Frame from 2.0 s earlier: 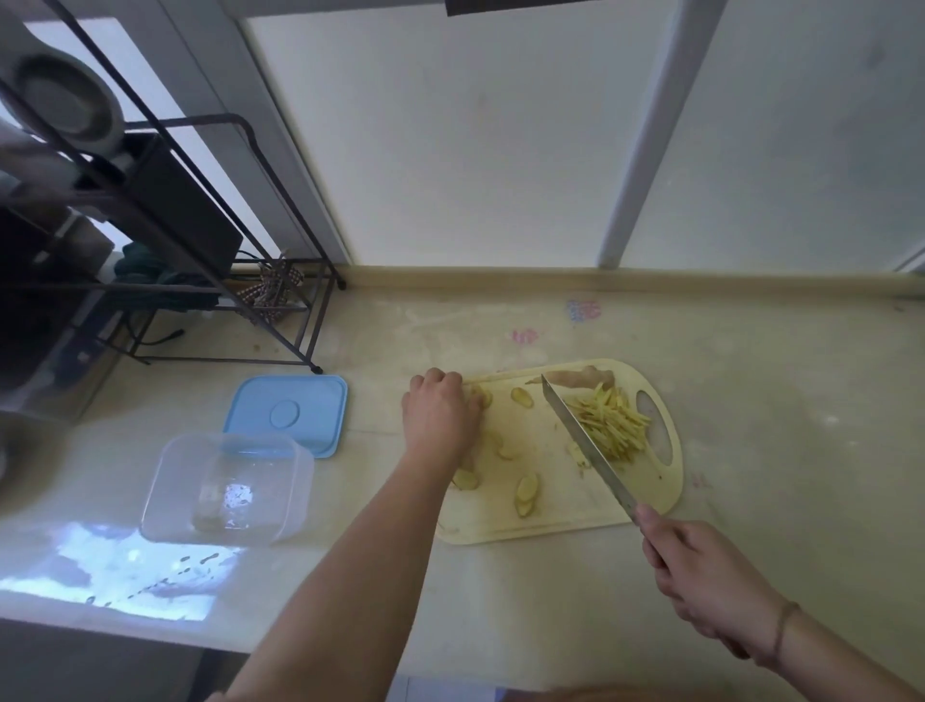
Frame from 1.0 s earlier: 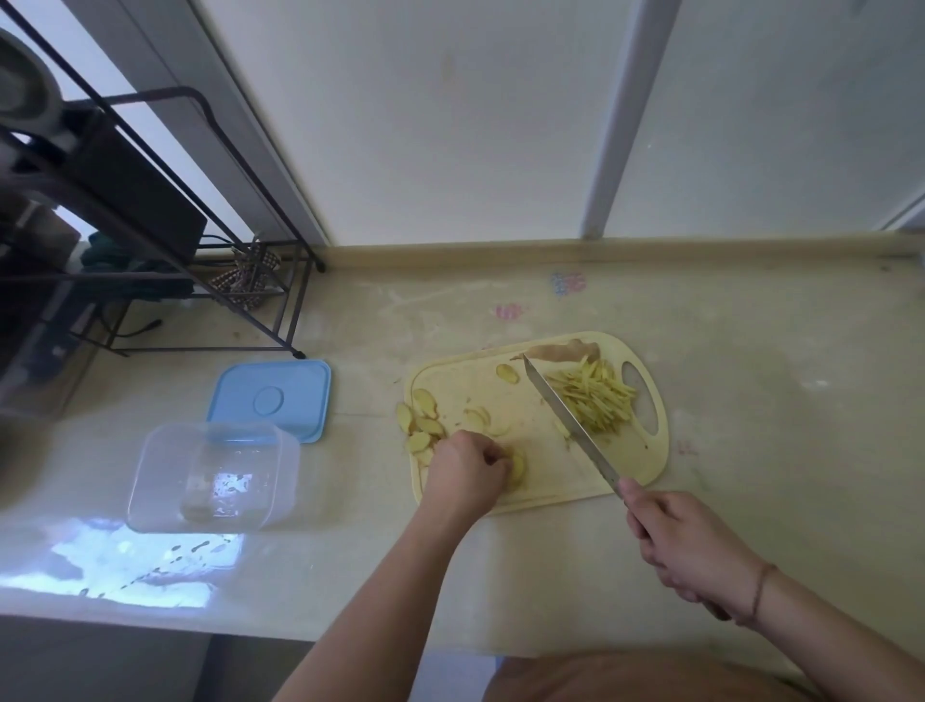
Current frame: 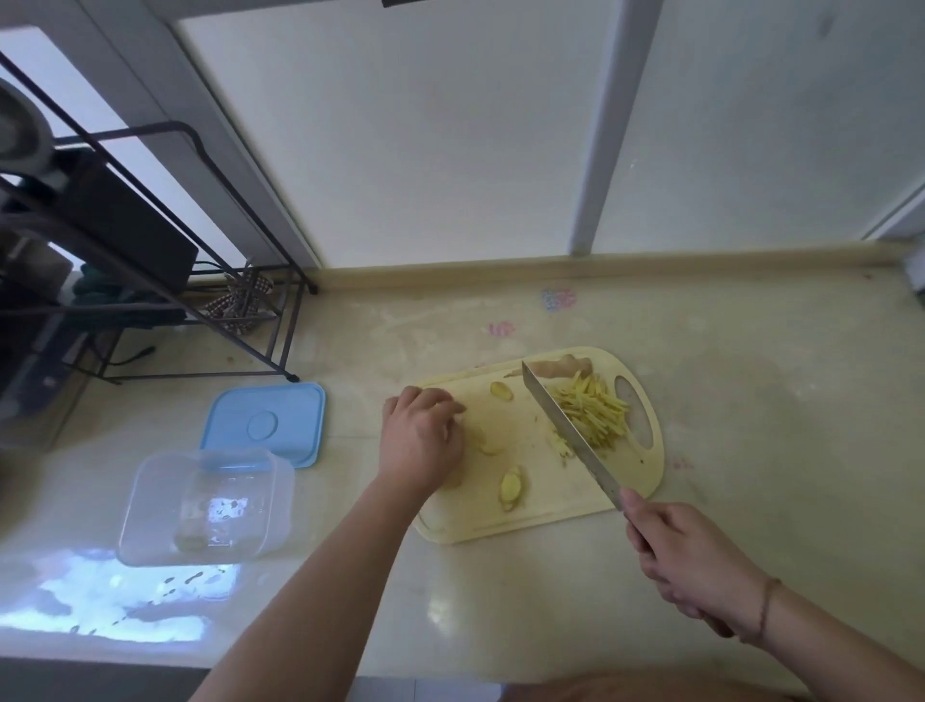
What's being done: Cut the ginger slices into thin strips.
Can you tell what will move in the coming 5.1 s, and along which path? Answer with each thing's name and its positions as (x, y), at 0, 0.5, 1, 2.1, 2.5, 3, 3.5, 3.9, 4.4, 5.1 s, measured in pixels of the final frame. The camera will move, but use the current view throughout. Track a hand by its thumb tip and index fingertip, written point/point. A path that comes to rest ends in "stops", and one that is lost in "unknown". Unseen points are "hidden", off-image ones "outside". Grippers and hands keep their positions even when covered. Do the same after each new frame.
cleaver with wooden handle: (594, 465) (604, 461) (602, 472) (595, 462) (571, 461) (563, 461) stops
small stack of ginger slices: (510, 486) (510, 486) (511, 487) (529, 442) (529, 442) (532, 449) stops
small oval ginger slice: (502, 391) (517, 412) hidden hidden hidden hidden hidden hidden hidden hidden
left hand: (452, 419)/(458, 413) (512, 410)/(520, 404) (514, 484)/(515, 446) (543, 439)/(518, 430) (529, 449)/(526, 453) (528, 450)/(530, 447) (530, 456)/(528, 453) (527, 452)/(527, 451) stops
right hand: (617, 488)/(648, 543) (628, 485)/(655, 541) (626, 493)/(648, 550) (622, 478)/(654, 533) (593, 481)/(599, 547) (610, 476)/(595, 540) (608, 483)/(568, 527) (579, 475)/(576, 536) (599, 464)/(569, 507) (570, 477)/(546, 556)

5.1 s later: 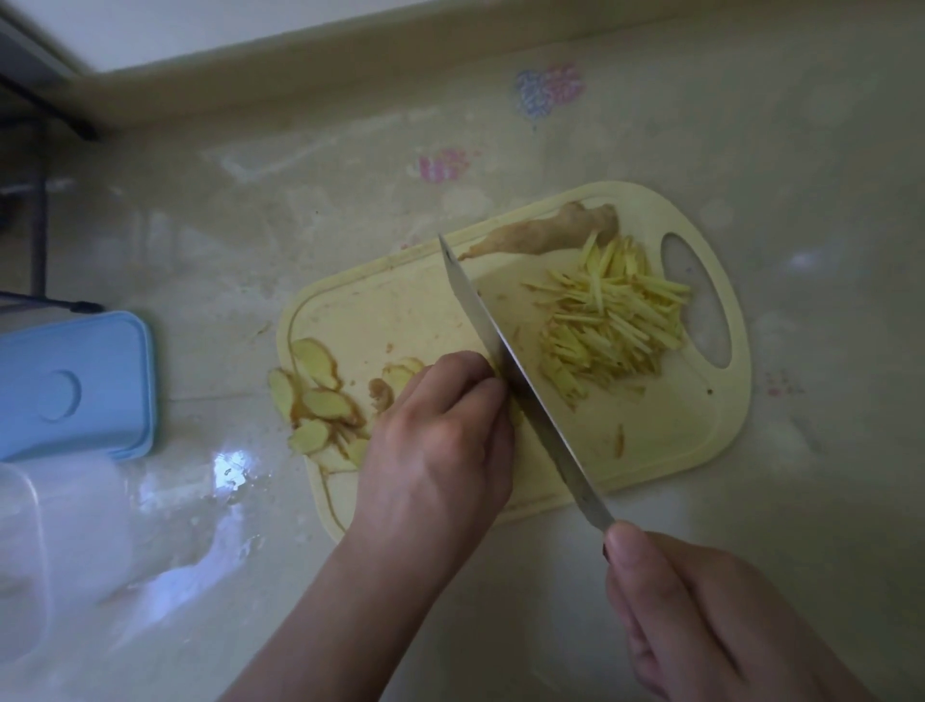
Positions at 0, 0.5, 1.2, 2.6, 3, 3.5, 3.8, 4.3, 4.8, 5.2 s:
cleaver with wooden handle: (564, 457) (549, 446) (543, 450) (527, 436) (539, 438) (535, 438) (530, 440) (532, 433) (524, 438) (534, 422)
small stack of ginger slices: (512, 405) (512, 403) (509, 406) (508, 400) (504, 405) (504, 406) (499, 403) (492, 397) (487, 386) (486, 386)
left hand: (495, 400)/(499, 393) (488, 393)/(492, 395) (488, 407)/(487, 407) (481, 402)/(493, 406) (475, 404)/(489, 409) (486, 393)/(499, 390) (491, 386)/(495, 388) (482, 387)/(473, 381) (484, 383)/(475, 377) (461, 412)/(475, 406)
right hand: (603, 545)/(547, 631) (664, 543)/(562, 511) (618, 525)/(584, 568) (617, 497)/(547, 473) (602, 518)/(564, 535) (622, 532)/(557, 555) (618, 527)/(539, 561) (613, 533)/(550, 554) (588, 479)/(537, 555) (593, 484)/(575, 550)

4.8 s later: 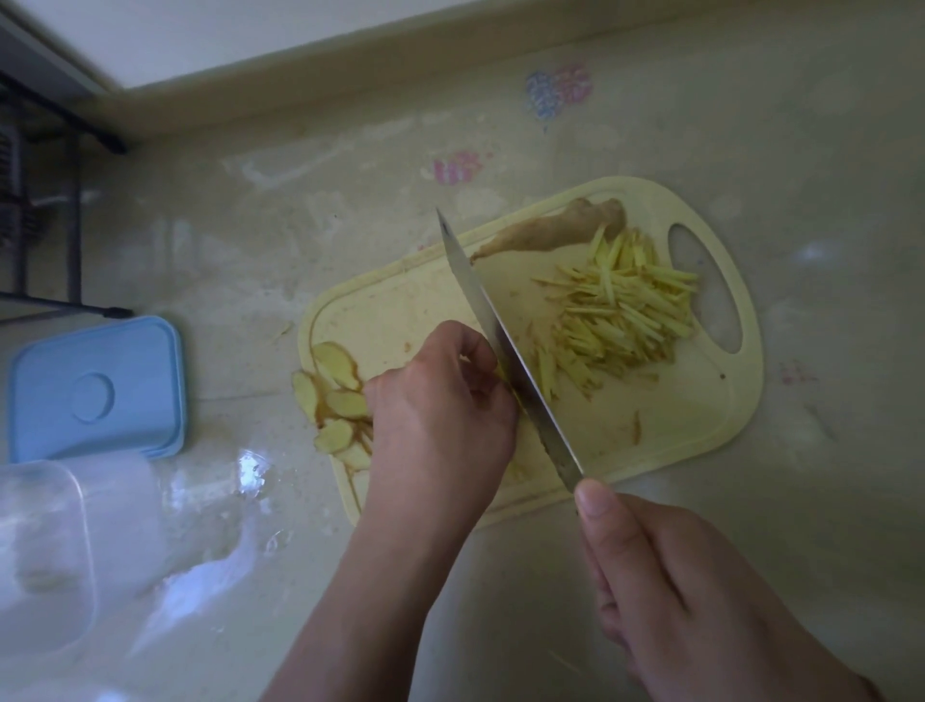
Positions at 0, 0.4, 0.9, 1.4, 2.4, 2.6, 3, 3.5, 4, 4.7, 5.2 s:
cleaver with wooden handle: (546, 426) (555, 411) (546, 457) (612, 392) (609, 431) (643, 407) (669, 401) (634, 438) (614, 429) (596, 442) (652, 408)
left hand: (502, 377)/(494, 371) (480, 405)/(495, 398) (476, 468)/(483, 463) (505, 392)/(495, 375) (496, 354)/(484, 341) (517, 348)/(507, 342) (527, 364)/(525, 359) (390, 361)/(398, 363) (409, 392)/(432, 374) (426, 379)/(421, 373) (480, 399)/(463, 399)
right hand: (611, 461)/(562, 538) (615, 467)/(597, 535) (601, 496)/(645, 594) (674, 425)/(695, 524) (680, 472)/(689, 563) (708, 453)/(711, 545) (760, 456)/(732, 555) (808, 582)/(711, 593) (773, 577)/(690, 567) (730, 563)/(684, 586) (836, 517)/(738, 580)

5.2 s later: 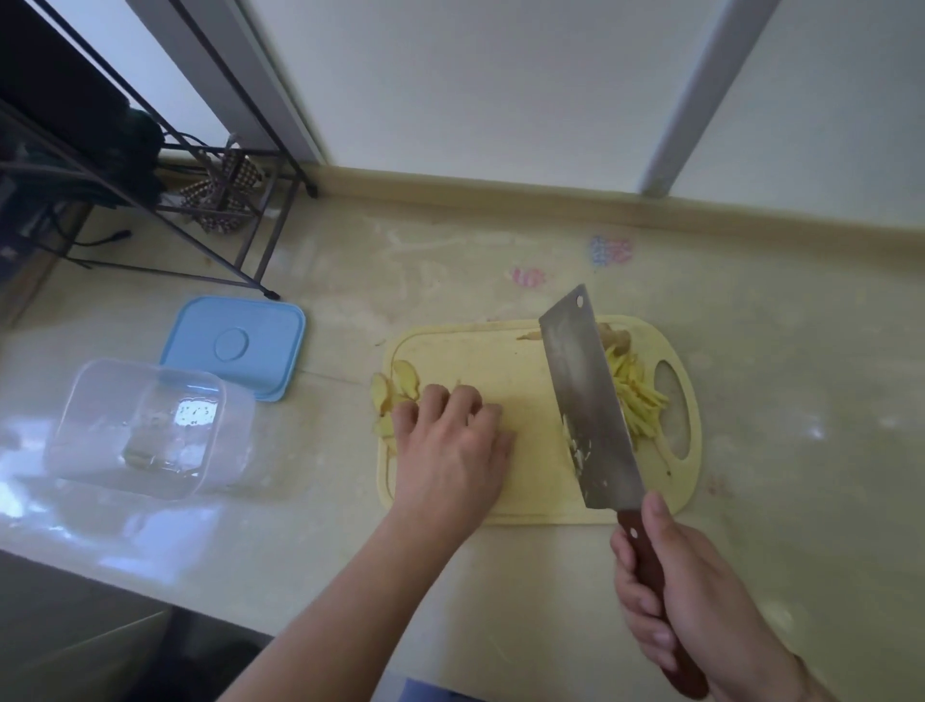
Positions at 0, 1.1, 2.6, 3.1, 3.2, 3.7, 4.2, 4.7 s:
cleaver with wooden handle: (604, 446) (644, 439) (655, 445) (648, 445) (647, 447) (646, 452) (652, 461) (647, 474)
left hand: (501, 429)/(487, 428) (492, 444)/(490, 422) (513, 452)/(494, 445) (469, 429)/(486, 417) (475, 431)/(486, 424) (500, 440)/(503, 439) (504, 442)/(498, 436) (509, 444)/(508, 441)
right hand: (665, 501)/(630, 571) (710, 505)/(666, 570) (716, 514)/(670, 581) (708, 509)/(665, 583) (705, 513)/(662, 583) (703, 522)/(661, 587) (711, 533)/(666, 596) (704, 542)/(666, 607)

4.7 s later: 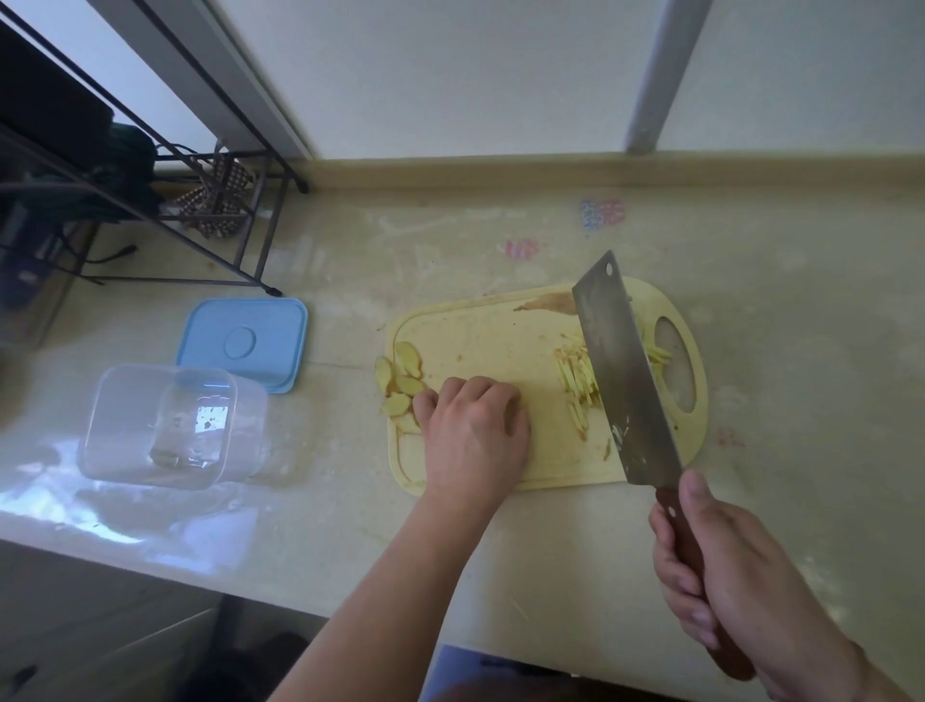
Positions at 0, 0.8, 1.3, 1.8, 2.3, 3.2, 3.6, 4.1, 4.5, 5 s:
cleaver with wooden handle: (640, 423) (618, 431) (563, 439) (565, 426) (561, 425) (581, 443) stops
long oval ginger slice: (408, 359) (408, 359) (408, 359) (408, 359) (408, 361) (514, 377) (503, 380) (443, 358) stops
left hand: (513, 415)/(510, 412) (505, 406)/(506, 391) (518, 410)/(519, 387) (373, 372)/(376, 361) (404, 349)/(413, 341) (514, 409)/(513, 390) (493, 398)/(492, 377) (545, 418)/(524, 425) (496, 392)/(492, 391) (390, 369)/(400, 357)
right hand: (695, 478)/(671, 552) (663, 482)/(650, 557) (583, 481)/(590, 549) (593, 475)/(607, 532) (588, 472)/(603, 530) (610, 483)/(618, 551) (609, 484)/(619, 552) (616, 465)/(616, 556) (612, 502)/(614, 554) (609, 496)/(617, 551)

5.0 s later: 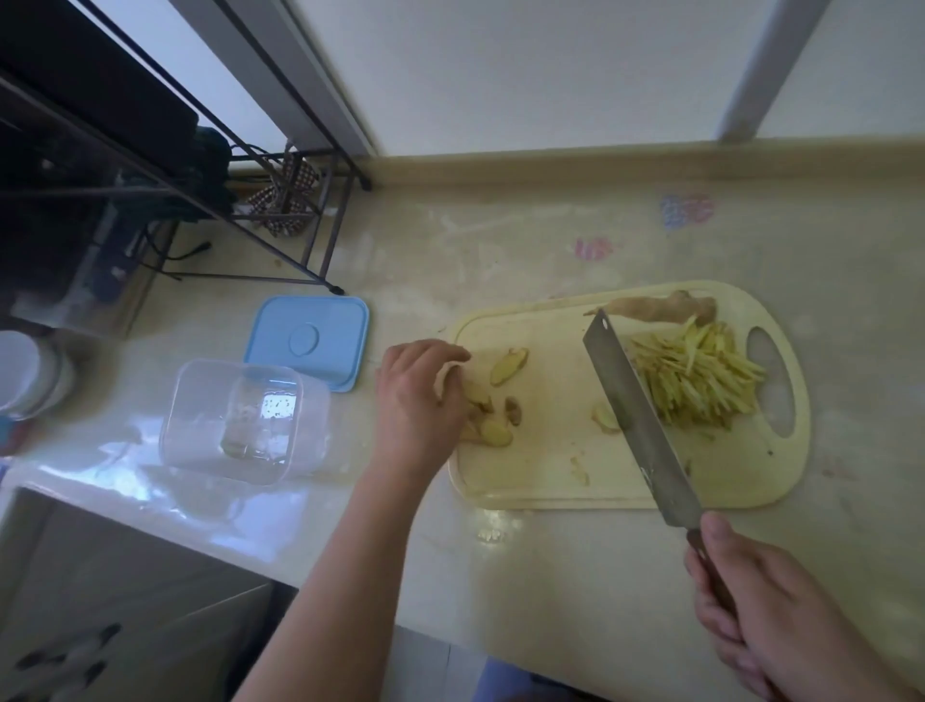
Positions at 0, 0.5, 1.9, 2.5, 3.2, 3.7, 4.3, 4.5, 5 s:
oval ginger slice: (496, 431) (492, 452) (514, 458) stops
oval ginger slice: (471, 430) (471, 430) (471, 430) (471, 430) (477, 457) stops
left hand: (453, 373)/(463, 361) (499, 445)/(493, 434) (489, 375)/(503, 374) (439, 432)/(432, 417) (451, 425)/(456, 407) (581, 409)/(586, 420) (515, 391)/(517, 396) (442, 406)/(442, 389) (448, 402)/(437, 404)
right hand: (714, 540)/(703, 589) (704, 538)/(704, 591) (700, 531)/(700, 584) (703, 533)/(698, 582) (696, 526)/(696, 577) (688, 522)/(689, 584) (706, 530)/(698, 586) (711, 539)/(697, 580) (689, 519)/(688, 579)

